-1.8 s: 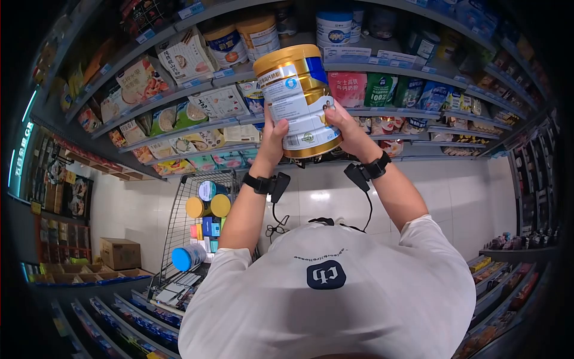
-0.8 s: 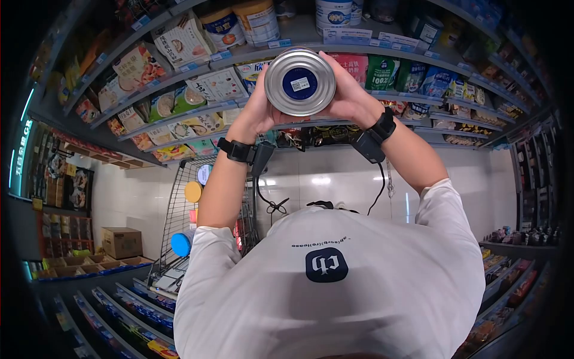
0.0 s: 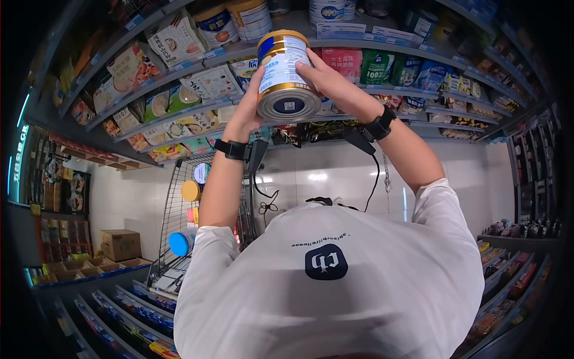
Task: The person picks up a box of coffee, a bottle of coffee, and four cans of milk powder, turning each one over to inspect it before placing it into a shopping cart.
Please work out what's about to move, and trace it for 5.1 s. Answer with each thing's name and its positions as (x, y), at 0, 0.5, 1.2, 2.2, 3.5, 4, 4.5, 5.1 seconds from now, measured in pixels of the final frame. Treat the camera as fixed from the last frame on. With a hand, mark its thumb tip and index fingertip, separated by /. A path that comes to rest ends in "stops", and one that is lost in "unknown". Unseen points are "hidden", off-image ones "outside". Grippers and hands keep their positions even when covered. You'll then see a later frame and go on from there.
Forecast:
gold milk powder can with blue shield label: (287, 76) (298, 73) (290, 72) (262, 67) (133, 138) (139, 141) (167, 157) (151, 185)
left hand: (260, 65)/(285, 74) (253, 59)/(264, 67) (257, 55)/(292, 66) (233, 58)/(268, 62) (110, 154)/(139, 132) (111, 159)/(139, 137) (202, 193)/(143, 163) (184, 195)/(133, 192)
right hand: (295, 67)/(308, 60) (324, 42)/(298, 52) (311, 38)/(296, 52) (280, 41)/(268, 57) (130, 112)/(135, 131) (134, 109)/(137, 127) (208, 181)/(162, 132) (180, 204)/(144, 159)

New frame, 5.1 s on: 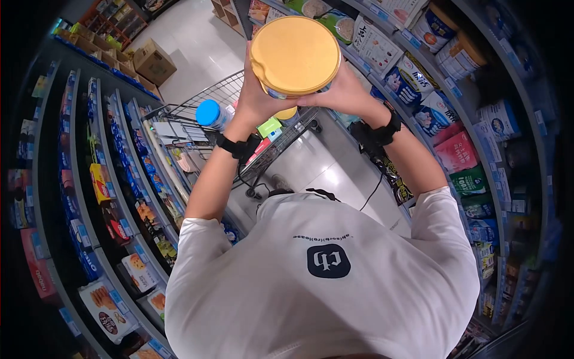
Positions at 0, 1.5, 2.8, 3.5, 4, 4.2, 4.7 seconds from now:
gold milk powder can with blue shield label: (295, 59) (232, 117) (205, 107) stops
wire shopping cart: (238, 133) (238, 133) (219, 124) (220, 120) (208, 101) (205, 100) (195, 95)
left hand: (300, 100)/(263, 42) (240, 118)/(216, 121) (184, 187)/(165, 178) (185, 186)/(186, 189) (175, 169)/(176, 170) (174, 167)/(174, 168) (168, 153)/(168, 155)
right hand: (298, 104)/(314, 35) (241, 114)/(224, 104) (290, 142)/(286, 136) (285, 127)/(284, 127) (275, 114)/(271, 105) (279, 113)/(272, 103) (325, 144)/(325, 144)

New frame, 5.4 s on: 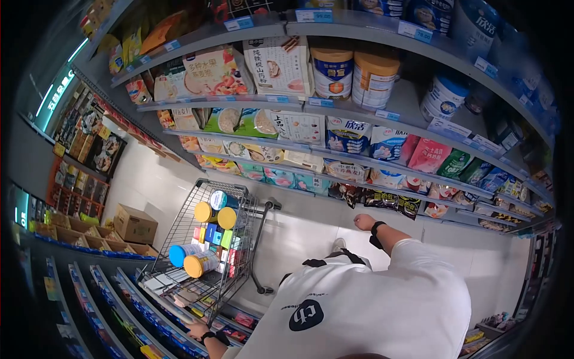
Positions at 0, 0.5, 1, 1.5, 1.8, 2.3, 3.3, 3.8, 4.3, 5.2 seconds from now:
gold-lidded blue and white milk powder can with orange emblem: (332, 72) (332, 72) (333, 66) (333, 65) (333, 64) (333, 69) (327, 80) (336, 147) (312, 171) (296, 184)
wire shopping cart: (203, 251) (194, 239) stops
left hand: (193, 320)/(185, 326) (241, 216)/(237, 207) (321, 85)/(317, 70) (333, 84)/(313, 58) (336, 80)/(314, 58) (338, 91)/(315, 62) (336, 112)/(326, 78) (336, 163)/(315, 124) (298, 195)/(290, 159) (279, 218)/(271, 179)
right hand: (355, 223)/(353, 222) (372, 170)/(370, 165) (330, 81)/(346, 65) (333, 85)/(354, 68) (329, 84)/(354, 66) (334, 92)/(358, 67) (332, 108)/(361, 62) (341, 173)/(363, 128) (331, 179)/(332, 155) (293, 218)/(307, 186)

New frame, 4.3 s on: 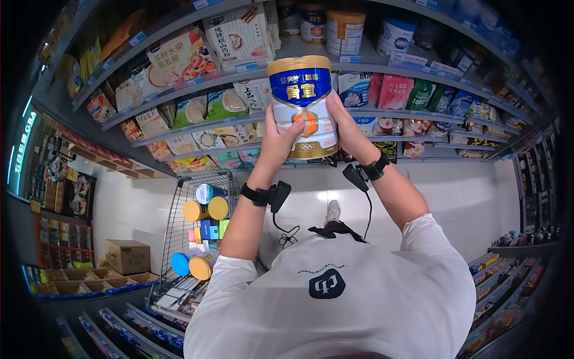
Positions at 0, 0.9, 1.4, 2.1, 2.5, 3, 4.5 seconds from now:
gold-lidded blue and white milk powder can with orange emblem: (303, 108) (296, 112) (295, 115) (305, 116) (296, 115) (307, 115) (315, 116)
left hand: (302, 120)/(281, 100) (295, 137)/(270, 117) (268, 135)/(271, 123) (291, 144)/(274, 116) (289, 143)/(284, 126) (317, 148)/(275, 110) (275, 103)/(294, 135)
right hand: (329, 96)/(320, 84) (309, 132)/(309, 109) (327, 132)/(311, 117) (332, 137)/(315, 125) (329, 135)/(329, 111) (315, 139)/(327, 113) (344, 96)/(318, 113)

